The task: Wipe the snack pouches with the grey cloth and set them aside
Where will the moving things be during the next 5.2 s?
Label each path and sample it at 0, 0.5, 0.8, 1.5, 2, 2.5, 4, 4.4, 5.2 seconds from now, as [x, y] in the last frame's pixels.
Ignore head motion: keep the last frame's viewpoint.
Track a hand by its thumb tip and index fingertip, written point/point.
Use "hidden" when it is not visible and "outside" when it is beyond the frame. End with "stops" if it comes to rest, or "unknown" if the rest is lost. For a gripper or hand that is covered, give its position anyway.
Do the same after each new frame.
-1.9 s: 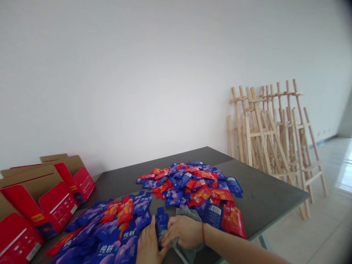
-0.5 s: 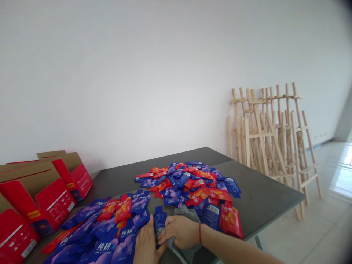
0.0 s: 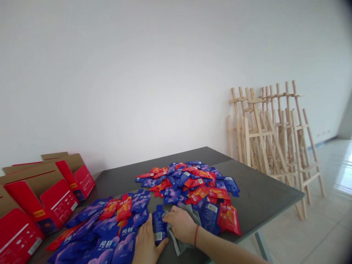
grey cloth: [184, 229] [183, 230] [183, 230] [183, 229] [183, 229] [185, 224] [186, 231] [184, 238] [186, 234]
blue snack pouch: [159, 225] [150, 215] [128, 224] stops
blue snack pouch: [171, 200] [171, 200] [171, 200] [171, 200] [169, 202] [165, 220] [162, 222] [161, 223] [163, 226]
left hand: [159, 237]/[151, 216] [144, 225]/[150, 209] [125, 230]/[132, 216] [161, 209]/[165, 199] [160, 207]/[164, 204] [164, 232]/[165, 231] [162, 239]/[159, 212] [157, 246]/[160, 224] [158, 240]/[158, 215]
right hand: [170, 230]/[161, 226] [172, 227]/[164, 223] [172, 227]/[164, 223] [171, 228]/[165, 225] [171, 229]/[164, 226] [176, 219]/[166, 212] [176, 231]/[163, 230] [172, 236]/[159, 239] [176, 239]/[162, 237]

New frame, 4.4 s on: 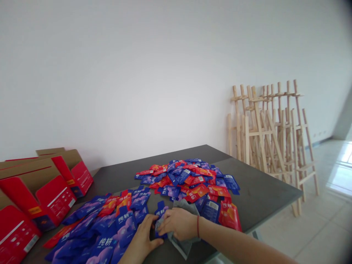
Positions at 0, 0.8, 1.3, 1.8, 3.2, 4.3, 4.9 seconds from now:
grey cloth: [185, 235] [187, 231] [181, 214] [190, 232] [191, 224] [187, 221] [185, 232]
blue snack pouch: [161, 220] [163, 223] [164, 227] [165, 224] [167, 225] [164, 221] [164, 217]
left hand: [157, 242]/[160, 221] [158, 237]/[158, 212] [157, 236]/[151, 205] [158, 238]/[155, 206] [168, 247]/[166, 215] [165, 233]/[160, 215] [161, 235]/[157, 212]
right hand: [172, 233]/[159, 236] [176, 236]/[163, 234] [165, 218]/[159, 216] [178, 231]/[164, 236] [179, 223]/[171, 219] [174, 217]/[166, 211] [173, 235]/[160, 239]

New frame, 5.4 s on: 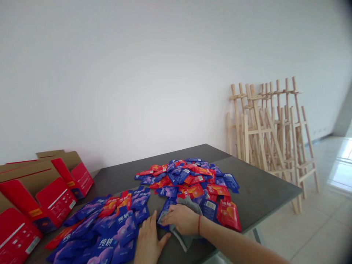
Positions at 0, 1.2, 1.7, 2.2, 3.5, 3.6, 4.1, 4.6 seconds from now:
grey cloth: [187, 226] [190, 233] [194, 232] [188, 217] [186, 220] stops
blue snack pouch: [166, 214] [167, 215] [168, 216] [167, 216] [120, 215] stops
blue snack pouch: [168, 191] [168, 191] [168, 191] [168, 191] [168, 191] [168, 191] [167, 191] [161, 209]
left hand: [164, 233]/[156, 213] [162, 232]/[162, 225] [157, 235]/[162, 225] [159, 234]/[162, 226] [120, 215]/[117, 218] [122, 214]/[120, 215] [167, 195]/[174, 187] [155, 217]/[164, 211]
right hand: [174, 228]/[161, 227] [180, 235]/[165, 236] [184, 232]/[167, 228] [174, 210]/[169, 203] [176, 217]/[167, 210] [175, 217]/[167, 210] [176, 220]/[167, 216] [175, 219]/[168, 215]

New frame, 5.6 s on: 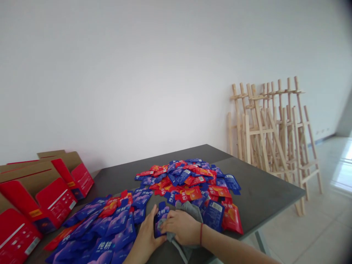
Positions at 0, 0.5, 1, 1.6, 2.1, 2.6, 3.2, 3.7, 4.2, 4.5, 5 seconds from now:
grey cloth: [185, 232] [184, 220] [184, 228] [181, 233] [191, 229] [193, 232] [186, 238] [189, 236] [195, 235] [191, 238] [186, 222]
blue snack pouch: [162, 219] [162, 223] [160, 220] [161, 219] [163, 222] [163, 222] [164, 221] [163, 224] [164, 223] [164, 224] [164, 227]
left hand: [161, 237]/[157, 206] [162, 238]/[158, 206] [162, 237]/[156, 206] [159, 237]/[156, 206] [162, 239]/[157, 206] [159, 239]/[158, 209] [155, 229]/[160, 211] [154, 230]/[162, 213] [154, 230]/[159, 207] stops
right hand: [170, 239]/[159, 236] [168, 216]/[163, 212] [171, 231]/[159, 232] [169, 237]/[159, 240] [180, 232]/[166, 229] [181, 233]/[166, 232] [173, 247]/[160, 249] [176, 241]/[163, 242] [181, 242]/[167, 243] [179, 243]/[165, 248] [173, 221]/[165, 218]

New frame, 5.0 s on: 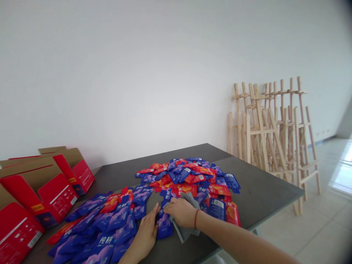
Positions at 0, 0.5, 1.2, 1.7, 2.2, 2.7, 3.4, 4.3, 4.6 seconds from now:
grey cloth: [186, 219] [183, 218] [188, 217] [178, 229] [183, 221] [179, 216] [176, 222] [178, 214] [179, 229]
blue snack pouch: [164, 223] [165, 224] [159, 211] [157, 216] [161, 223] [160, 225] [159, 225] [160, 222] [161, 214]
left hand: [154, 225]/[158, 205] [154, 225]/[157, 206] [152, 220]/[160, 204] [156, 230]/[151, 210] [162, 237]/[156, 209] [162, 236]/[153, 208] [163, 236]/[152, 207] [159, 230]/[152, 208] [156, 233]/[153, 208]
right hand: [173, 217]/[165, 214] [171, 219]/[161, 220] [178, 211]/[171, 206] [164, 230]/[155, 224] [167, 223]/[161, 220] [163, 219]/[158, 216] [163, 223]/[155, 225] [162, 217]/[156, 215] [169, 236]/[156, 240]

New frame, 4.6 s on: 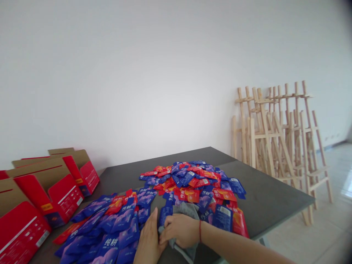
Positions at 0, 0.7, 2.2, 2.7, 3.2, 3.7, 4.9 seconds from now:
grey cloth: [184, 233] [192, 229] [191, 221] [189, 222] [189, 222] [190, 221] [187, 218]
blue snack pouch: [166, 218] [164, 221] [145, 216] [135, 210] [132, 214] stops
blue snack pouch: [172, 199] [172, 199] [172, 199] [172, 199] [172, 199] [175, 202] [168, 220]
left hand: [160, 237]/[157, 211] [164, 235]/[162, 218] [150, 221]/[160, 206] [135, 212]/[140, 208] [138, 206]/[140, 205] [169, 207]/[176, 197] [167, 233]/[163, 206]
right hand: [173, 240]/[160, 244] [180, 230]/[167, 228] [179, 218]/[172, 214] [179, 220]/[172, 215] [179, 221]/[172, 215] [181, 220]/[171, 217] [172, 217]/[167, 214]

